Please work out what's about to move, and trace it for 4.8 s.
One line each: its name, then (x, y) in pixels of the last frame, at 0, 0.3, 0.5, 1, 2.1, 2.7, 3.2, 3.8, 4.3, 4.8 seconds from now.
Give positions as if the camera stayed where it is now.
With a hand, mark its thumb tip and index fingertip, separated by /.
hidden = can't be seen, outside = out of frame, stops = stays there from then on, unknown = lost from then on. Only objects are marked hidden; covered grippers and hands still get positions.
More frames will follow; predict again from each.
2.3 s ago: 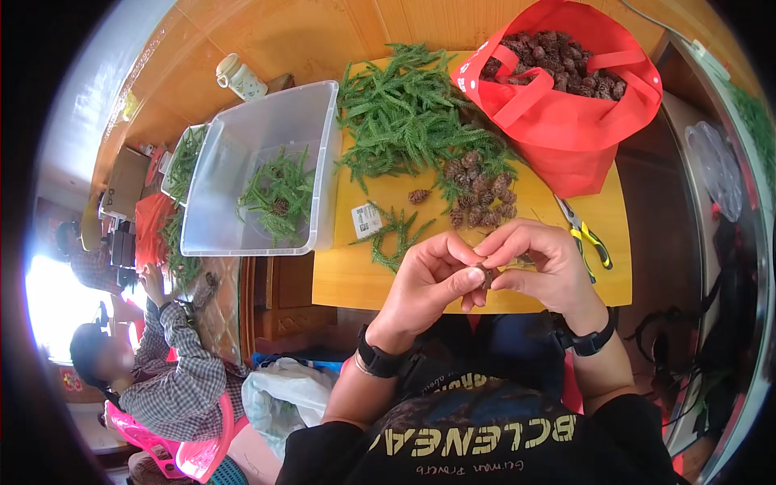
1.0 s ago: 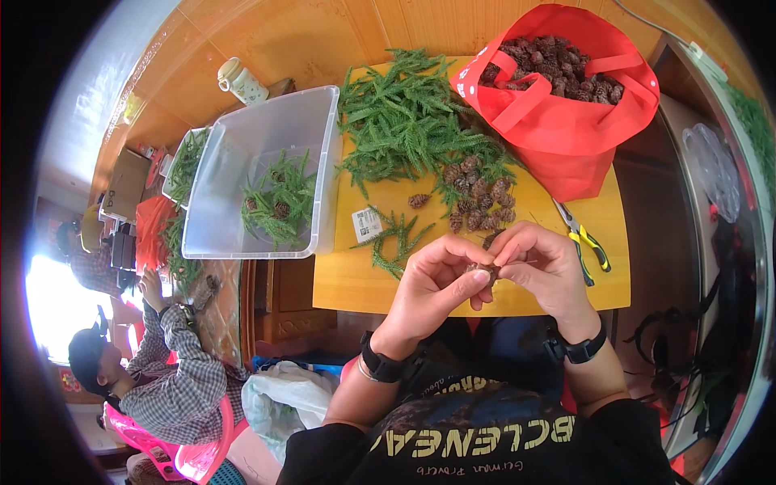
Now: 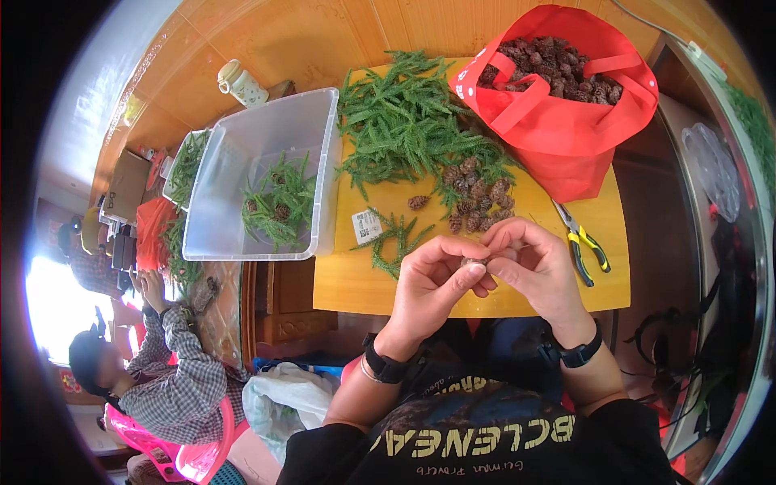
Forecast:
small brown pine cone with wire: (478, 266) (478, 262) (477, 262) (480, 266) (471, 276) (479, 264) (463, 256) (441, 244) (449, 248) (454, 251)
yellow and black needle-nose pliers: (577, 235) (577, 235) (577, 235) (577, 235) (577, 235) (577, 235) (575, 232) (581, 236) (561, 264) (533, 267)
left hand: (477, 268)/(479, 255) (476, 266)/(480, 249) (471, 263)/(474, 247) (467, 264)/(470, 254) (469, 274)/(465, 266) (475, 265)/(468, 256) (446, 250)/(444, 245) (420, 234)/(428, 226) (427, 238)/(440, 228) (433, 242)/(439, 231)
right hand: (493, 266)/(498, 258) (493, 264)/(497, 256) (496, 265)/(502, 256) (497, 265)/(503, 262) (481, 279)/(486, 269) (487, 269)/(501, 263) (573, 265)/(579, 231) (586, 253)/(596, 259) (575, 303)/(586, 294) (550, 305)/(568, 293)

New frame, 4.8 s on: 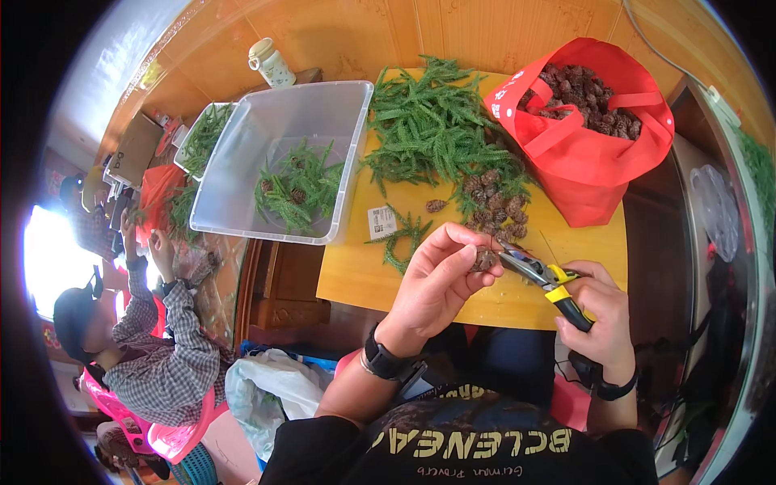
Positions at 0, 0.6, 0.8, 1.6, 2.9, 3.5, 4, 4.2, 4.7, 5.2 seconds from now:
small brown pine cone with wire: (484, 259) (485, 261) (487, 262) (484, 260) (466, 245) (488, 266) (494, 196) (496, 167) (503, 150) (519, 152)
yellow and black needle-nose pliers: (552, 284) (551, 282) (551, 282) (547, 282) (556, 276) (580, 259) stops
left hand: (465, 248)/(471, 239) (467, 249)/(478, 241) (469, 250)/(478, 243) (471, 256)/(471, 244) (473, 254)/(454, 236) (487, 275)/(477, 261) (528, 309)/(519, 273) (544, 329)/(545, 295) (532, 302)/(539, 277) (534, 296)/(539, 270)
right hand: (561, 321)/(579, 311) (564, 302)/(575, 301) (564, 300)/(574, 301) (556, 306)/(568, 303) (564, 313)/(574, 310) (578, 284)/(585, 272) (499, 200)/(494, 178) (493, 174)/(498, 160) (497, 151)/(501, 138) (536, 138)/(514, 129)

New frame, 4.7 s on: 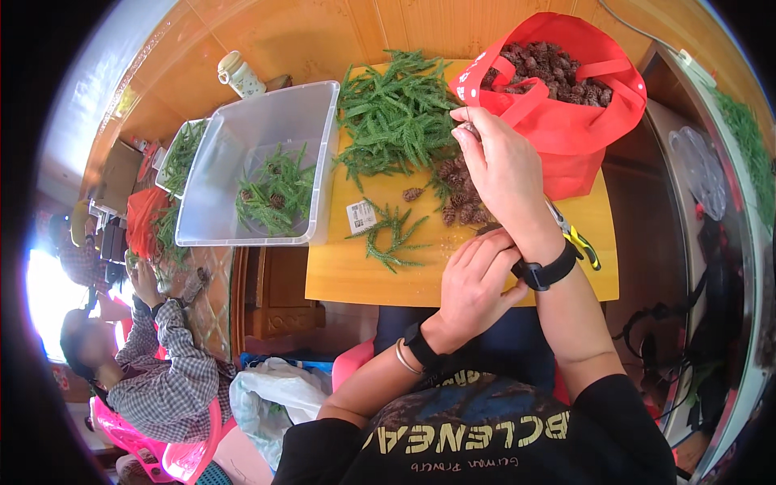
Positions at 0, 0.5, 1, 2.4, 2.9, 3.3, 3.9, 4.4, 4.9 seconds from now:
small brown pine cone with wire: (468, 130) (485, 130) (466, 144) (482, 257) (487, 261) (486, 272) (495, 264) (508, 272) (476, 264)
green artificial fir sprig: (392, 235) (392, 235) (392, 235) (439, 235) (438, 238) (438, 244) (445, 241) (439, 239) (443, 235)
left hand: (517, 279)/(520, 252) (519, 272)/(519, 245) (526, 277)/(519, 252) (422, 241)/(438, 223) (425, 230)/(427, 225) (452, 255)/(442, 234) (436, 239)/(434, 237) (434, 241)/(423, 228) (438, 247)/(427, 236)
right hand: (462, 131)/(465, 118) (500, 114)/(477, 108) (457, 143)/(452, 126) (474, 262)/(462, 256) (477, 272)/(468, 265) (478, 287)/(472, 272) (486, 278)/(477, 268) (491, 287)/(494, 248) (479, 275)/(479, 247)

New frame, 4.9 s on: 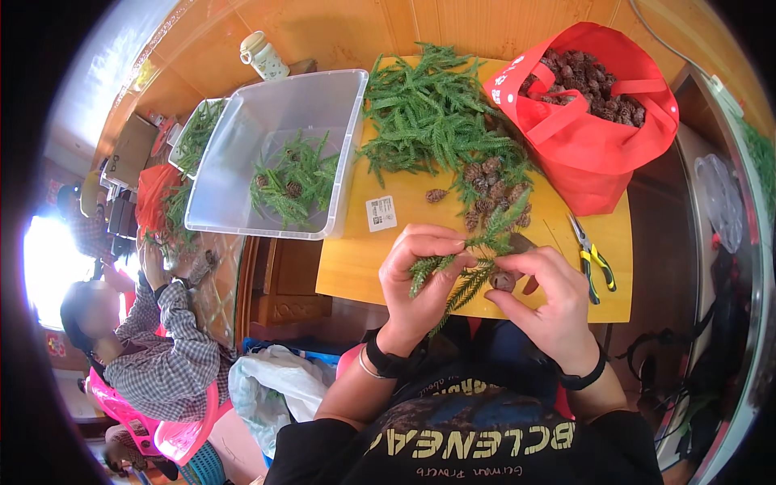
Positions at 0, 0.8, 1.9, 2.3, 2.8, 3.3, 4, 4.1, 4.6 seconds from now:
green artificial fir sprig: (477, 252) (482, 250) (496, 259) (492, 259) (494, 255) (502, 263) (500, 288) (501, 287) (507, 294)
left hand: (465, 258)/(455, 247) (473, 261)/(459, 250) (478, 296)/(484, 295) (478, 267)/(473, 257) (486, 266)/(483, 254) (502, 292)/(484, 273) (503, 299)/(488, 288) (502, 297)/(489, 286) (496, 313)/(495, 300)
right hand: (503, 291)/(507, 263) (486, 280)/(504, 254) (492, 287)/(512, 269) (491, 285)/(512, 265) (496, 280)/(514, 265) (501, 290)/(527, 275) (516, 297)/(526, 269) (516, 294)/(528, 269) (513, 305)/(522, 262)

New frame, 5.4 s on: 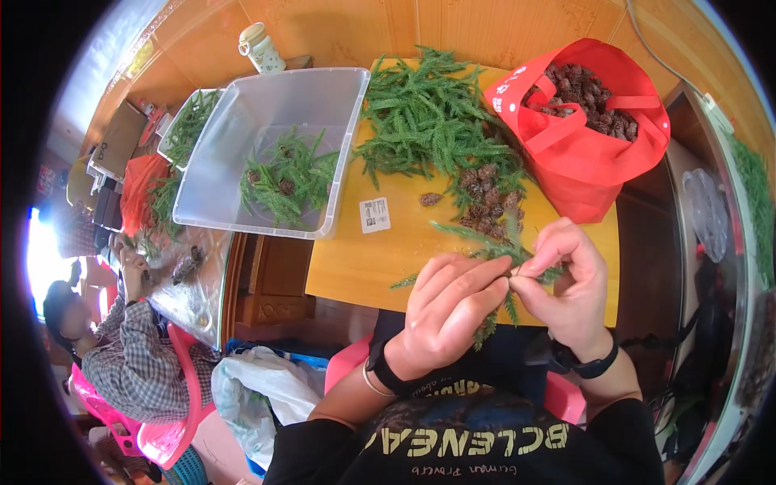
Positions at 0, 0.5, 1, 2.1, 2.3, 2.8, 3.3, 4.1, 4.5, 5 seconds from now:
small brown pine cone with wire: hidden hidden (486, 300) (469, 349) (468, 350) (470, 354) (486, 304) hidden hidden (473, 301)
yellow and black needle-nose pliers: (589, 259) (589, 259) (578, 265) (553, 319) (553, 320) (554, 322) (558, 298) (555, 270) (552, 281) (588, 272)
green artificial fir sprig: (497, 262) (488, 256) (499, 289) (490, 345) (490, 346) (492, 352) (491, 291) (472, 217) (476, 257) (490, 293)
left hand: (495, 287)/(494, 283) (483, 275)/(474, 263) (480, 300)/(463, 274) (466, 344)/(472, 313) (464, 345)/(471, 314) (467, 349)/(474, 319) (486, 310)/(476, 284) (471, 246)/(471, 241) (471, 267)/(465, 250) (471, 301)/(460, 273)
right hand: (508, 282)/(528, 263) (542, 273)/(563, 233) (585, 287)/(592, 266) (565, 348)/(585, 326) (564, 350)/(583, 326) (565, 351)/(585, 328) (570, 331)/(592, 317) (565, 309)/(589, 299) (563, 327)/(589, 313) (608, 319)/(632, 297)

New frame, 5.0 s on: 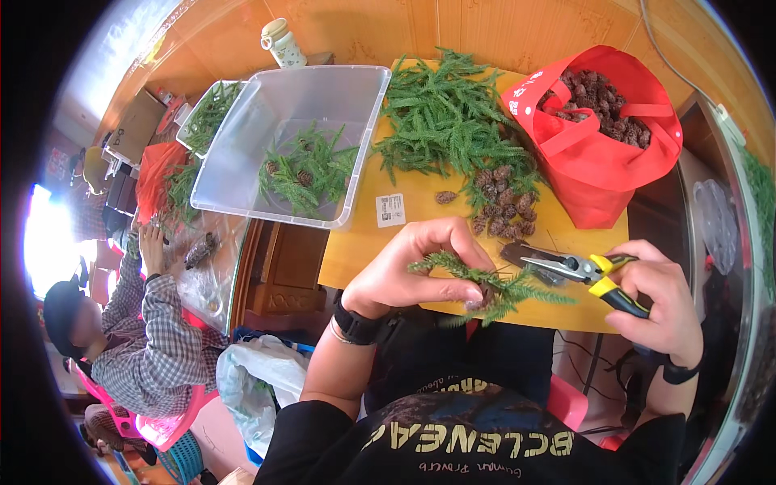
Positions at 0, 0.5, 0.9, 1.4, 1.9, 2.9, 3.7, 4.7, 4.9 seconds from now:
small brown pine cone with wire: (481, 295) (480, 320) (483, 320) (495, 288) (489, 284) (476, 275) (476, 301) hidden hidden
yellow and black needle-nose pliers: (594, 274) (567, 289) (566, 293) (570, 278) (585, 260) (605, 260) (564, 277) (559, 282) (570, 285)
green artificial fir sprig: (498, 287) (502, 317) (505, 317) (506, 272) (477, 259) (491, 262) (497, 299) (486, 210) (492, 229)
left hand: (480, 295)/(470, 267) (477, 308)/(479, 274) (479, 311)/(480, 279) (497, 285)/(482, 256) (501, 266)/(489, 247) (476, 273)/(457, 240) (470, 293)/(469, 260) (482, 257)/(492, 243) (485, 250)/(480, 236)
right hand: (611, 321)/(636, 301) (581, 326)/(599, 304) (577, 329)/(596, 307) (584, 313)/(603, 298) (604, 305)/(627, 288) (615, 307)/(636, 294) (584, 313)/(601, 294) (565, 323)/(585, 314) (577, 328)/(601, 317)

